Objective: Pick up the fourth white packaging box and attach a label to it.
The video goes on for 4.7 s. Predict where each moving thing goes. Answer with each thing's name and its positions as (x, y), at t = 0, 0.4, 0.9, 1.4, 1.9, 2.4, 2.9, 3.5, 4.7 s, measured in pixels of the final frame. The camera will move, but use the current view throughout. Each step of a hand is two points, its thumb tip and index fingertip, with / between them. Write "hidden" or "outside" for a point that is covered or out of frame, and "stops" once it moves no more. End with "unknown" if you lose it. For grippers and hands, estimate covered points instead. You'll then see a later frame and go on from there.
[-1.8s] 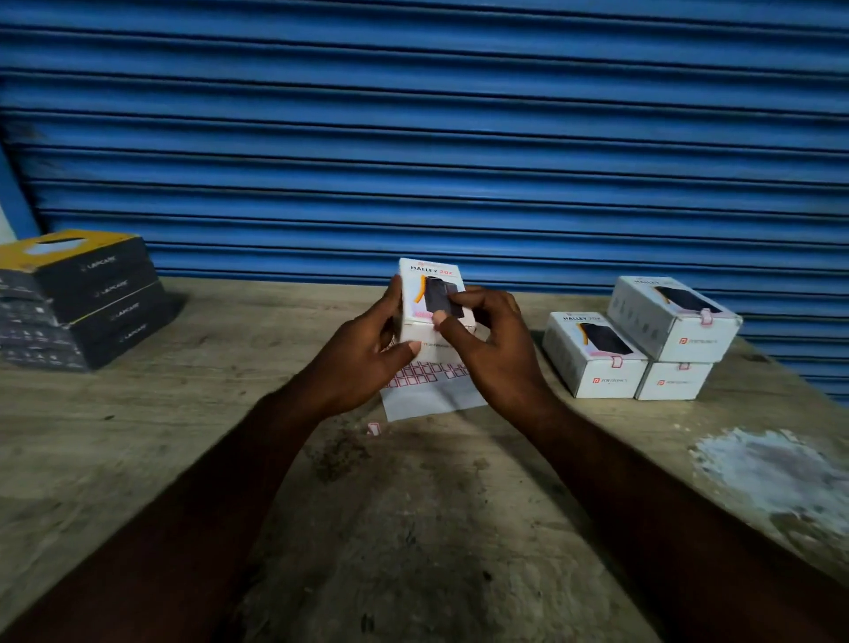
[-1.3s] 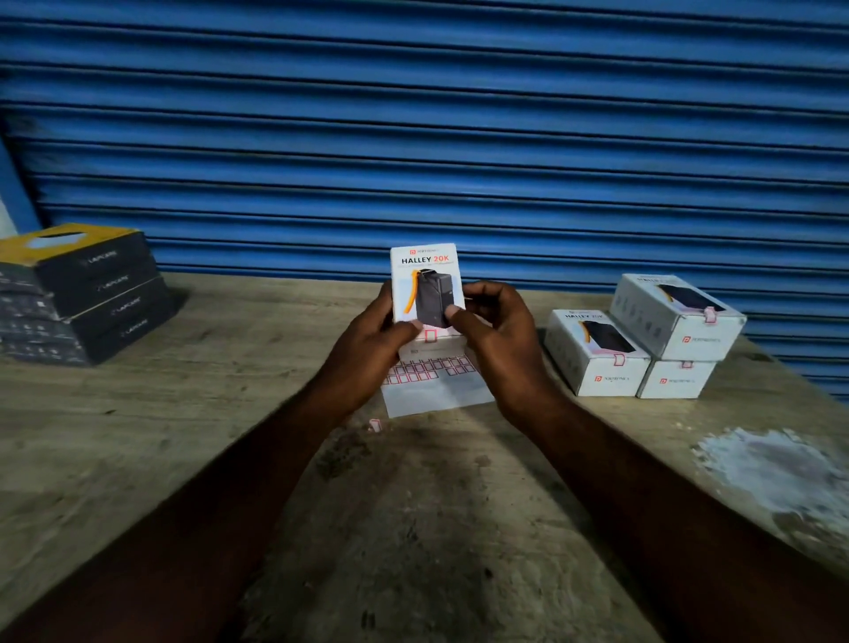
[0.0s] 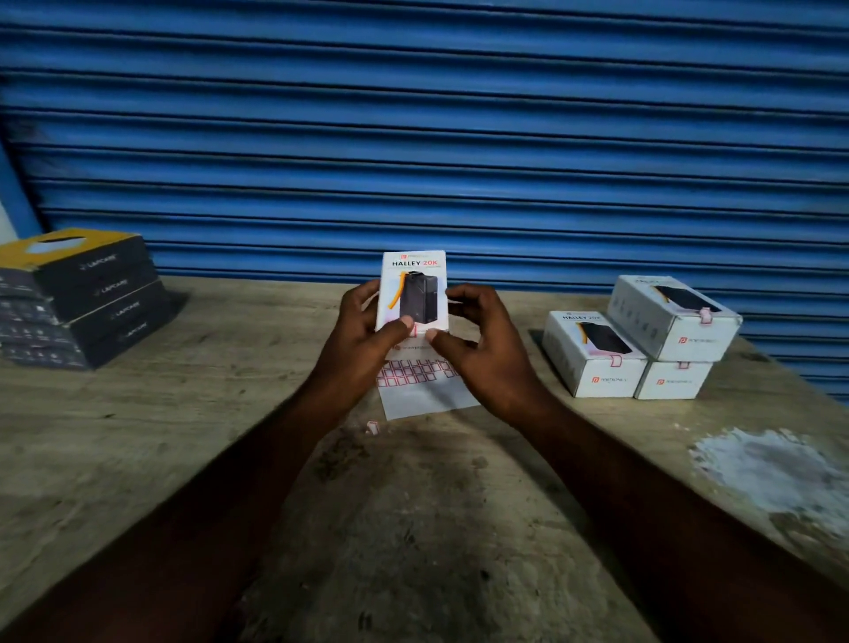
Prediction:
white Portronics product box: (414, 302) (431, 306) (425, 320) (420, 344) (422, 348) (422, 348) (409, 344) (413, 354) (416, 357)
small red-bordered label: hidden hidden (392, 271) (424, 295) (429, 301) (436, 302) (437, 301) (438, 312) (440, 310)
left hand: (407, 322)/(386, 287) (398, 319)/(386, 288) (408, 310)/(400, 294) (414, 336)/(402, 290) (421, 334)/(415, 299) (422, 335)/(416, 302) (408, 327)/(408, 277) (414, 336)/(420, 282) (414, 338)/(418, 289)
right hand: (428, 337)/(447, 296) (433, 310)/(463, 295) (437, 308)/(419, 305) (450, 320)/(444, 291) (438, 302)/(436, 292) (445, 298)/(445, 294) (444, 297)/(446, 296) (445, 307)/(447, 306) (437, 311)/(447, 286)

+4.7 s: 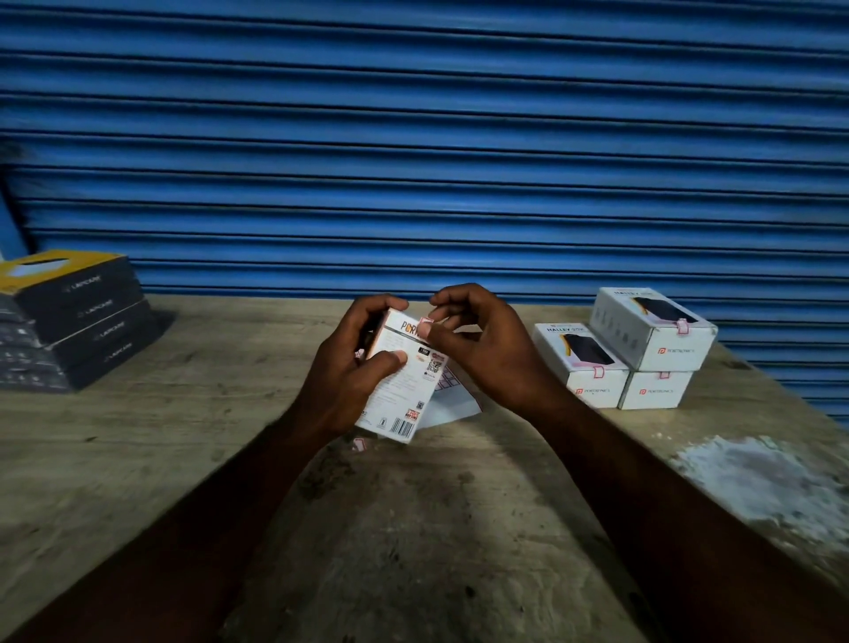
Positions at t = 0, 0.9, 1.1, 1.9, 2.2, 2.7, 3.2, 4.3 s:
white Portronics product box: (402, 374) (403, 361) (406, 362) (416, 353) (412, 354) (418, 349) (418, 354) (417, 371)
small red-bordered label: (424, 326) (404, 322) (408, 323) (420, 343) (417, 342) (425, 340) (422, 350) (416, 320)
left hand: (399, 355)/(402, 306) (385, 327)/(380, 299) (393, 323)/(383, 303) (403, 369)/(399, 306) (397, 368)/(391, 304) (428, 326)/(406, 289) (398, 317)/(408, 295) (404, 323)/(379, 273)
right hand: (421, 327)/(431, 303) (400, 328)/(416, 308) (407, 331)/(417, 308) (422, 352)/(429, 304) (417, 312)/(427, 303) (439, 307)/(439, 289) (425, 323)/(429, 300) (424, 338)/(415, 295)

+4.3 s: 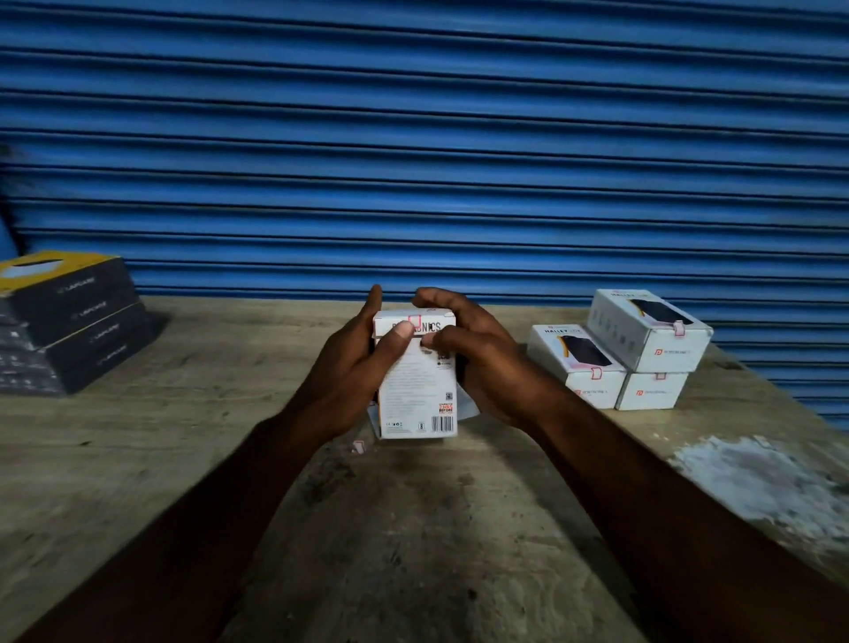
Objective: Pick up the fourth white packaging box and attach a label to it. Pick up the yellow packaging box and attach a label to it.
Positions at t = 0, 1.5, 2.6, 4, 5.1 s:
white Portronics product box: (417, 373) (408, 337) (540, 329) (590, 332) (590, 332)
yellow and grey product box: (45, 282) (45, 282) (45, 282) (45, 282) outside
left hand: (404, 325)/(378, 275) (375, 323)/(370, 327) (543, 321)/(522, 299) (378, 382)/(381, 358) outside
right hand: (424, 339)/(414, 297) (439, 342)/(441, 317) (572, 353)/(560, 310) (426, 391)/(427, 353) (19, 335)/(35, 279)

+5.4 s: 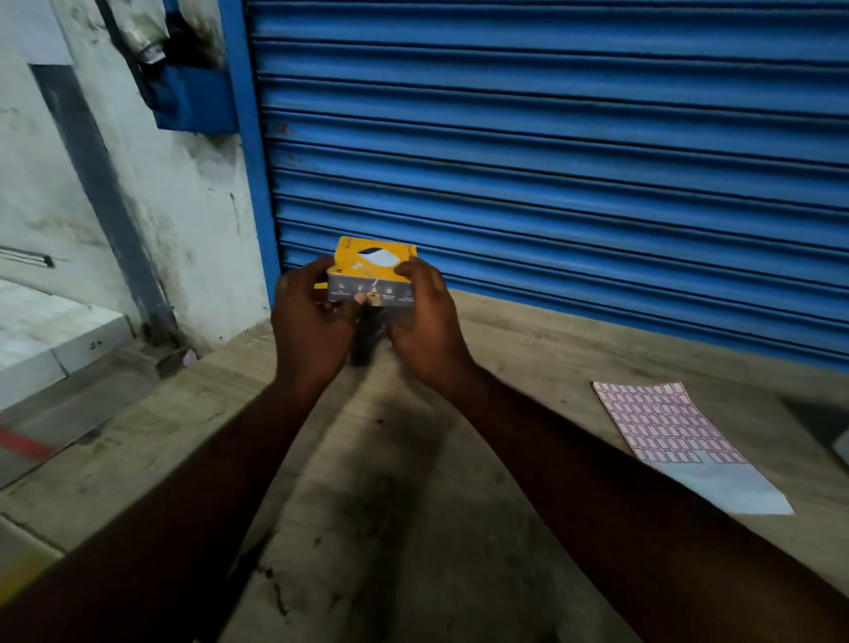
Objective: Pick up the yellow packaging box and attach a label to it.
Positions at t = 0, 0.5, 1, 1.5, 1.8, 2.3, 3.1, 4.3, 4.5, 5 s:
yellow and grey product box: (373, 270) (539, 324) (574, 381) (589, 402) (613, 404) (597, 401) (588, 389) (591, 395) stops
small red-bordered label: hidden (596, 348) (720, 334) (715, 353) (720, 353) (710, 348) (735, 331) (701, 354) stops
small red-bordered label: hidden hidden (701, 474) (712, 494) (685, 490) (695, 493) (671, 488) (676, 490) (673, 489) (680, 487)
left hand: (360, 296)/(333, 260) (577, 345)/(556, 289) (713, 351)/(654, 318) (700, 368)/(669, 333) (693, 365)/(678, 333) (696, 363)/(663, 333) (670, 355)/(651, 336) (672, 359)/(652, 337) (668, 362)/(652, 340) (684, 367)/(664, 340)
right hand: (392, 322)/(401, 272) (610, 355)/(626, 315) (743, 354)/(740, 318) (723, 367)/(720, 347) (731, 348)/(721, 349) (756, 324)/(751, 324) (742, 340)/(730, 329) (711, 348)/(700, 347) (701, 354)/(701, 343) (704, 360)/(705, 334)

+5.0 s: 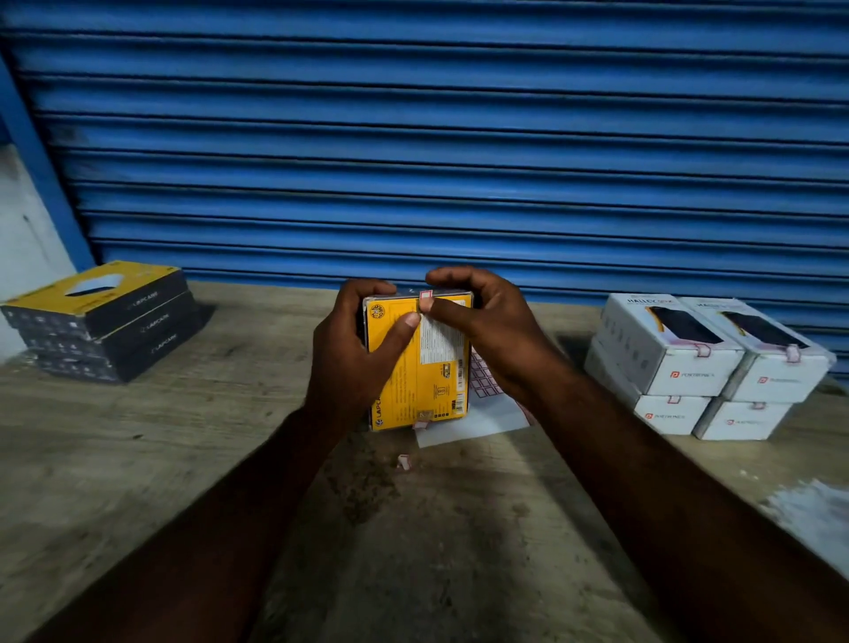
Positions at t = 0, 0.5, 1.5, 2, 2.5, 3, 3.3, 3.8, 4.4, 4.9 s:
yellow and grey product box: (418, 359) (429, 343) (408, 334) (404, 316) (422, 299) (423, 318) (410, 321) (423, 330) (428, 299) (426, 297)
small red-bordered label: (426, 301) (445, 309) (411, 283) (407, 297) (432, 296) (424, 285) (408, 287) (435, 278) (418, 254) hidden
small red-bordered label: (421, 424) (418, 416) (412, 400) hidden hidden hidden hidden (421, 400) (437, 323) (425, 294)
left hand: (411, 311)/(388, 288) (424, 314)/(404, 283) (395, 290)/(372, 263) (398, 282)/(377, 257) (415, 293)/(382, 265) (400, 293)/(376, 246) (406, 290)/(366, 250) (421, 302)/(382, 242) (388, 290)/(374, 249) (417, 330)/(403, 284)
right hand: (425, 302)/(429, 278) (445, 300)/(460, 288) (416, 286)/(435, 253) (416, 317)/(432, 255) (454, 284)/(448, 269) (426, 282)/(449, 251) (421, 293)/(434, 260) (456, 258)/(453, 255) (449, 291)/(441, 292) (460, 282)/(448, 289)

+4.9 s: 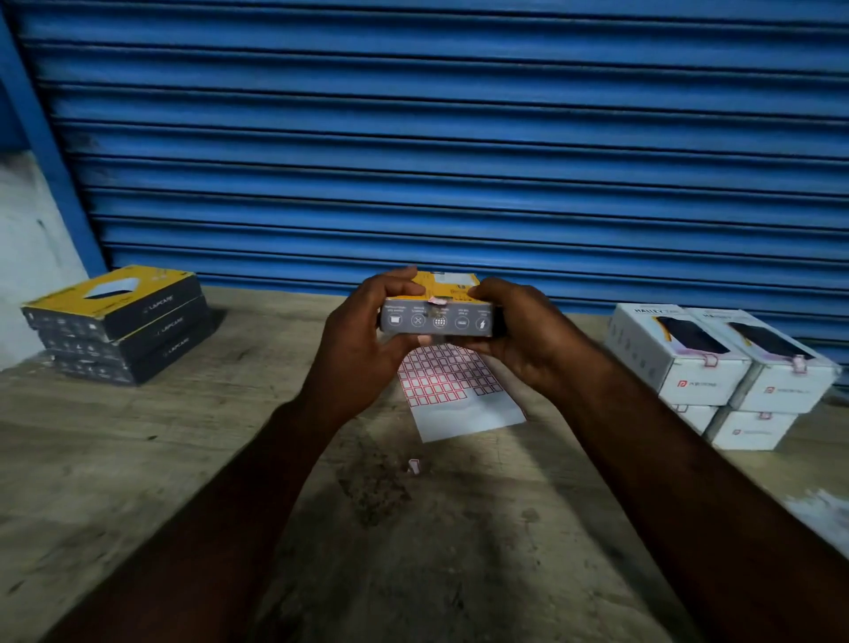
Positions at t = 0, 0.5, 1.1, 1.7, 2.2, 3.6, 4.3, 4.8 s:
yellow and grey product box: (438, 304) (424, 301) (412, 287) (422, 296) (423, 296) (432, 304) (434, 296) (437, 285)
small red-bordered label: hidden hidden (402, 249) (415, 260) (415, 259) (432, 266) (432, 252) (436, 237)
small red-bordered label: (436, 301) (421, 278) (434, 301) (439, 301) (439, 299) (450, 319) stops
left hand: (429, 336)/(416, 290) (415, 317)/(399, 277) (412, 325)/(405, 294) (410, 331)/(407, 294) (411, 331)/(409, 295) (422, 340)/(420, 310) (417, 334)/(414, 307) (413, 328)/(416, 306)
right hand: (471, 289)/(458, 296) (440, 296)/(440, 277) (435, 311)/(440, 293) (441, 298)/(438, 292) (442, 298)/(441, 280) (442, 326)/(438, 287) (443, 318)/(452, 288) (447, 308)/(441, 291)

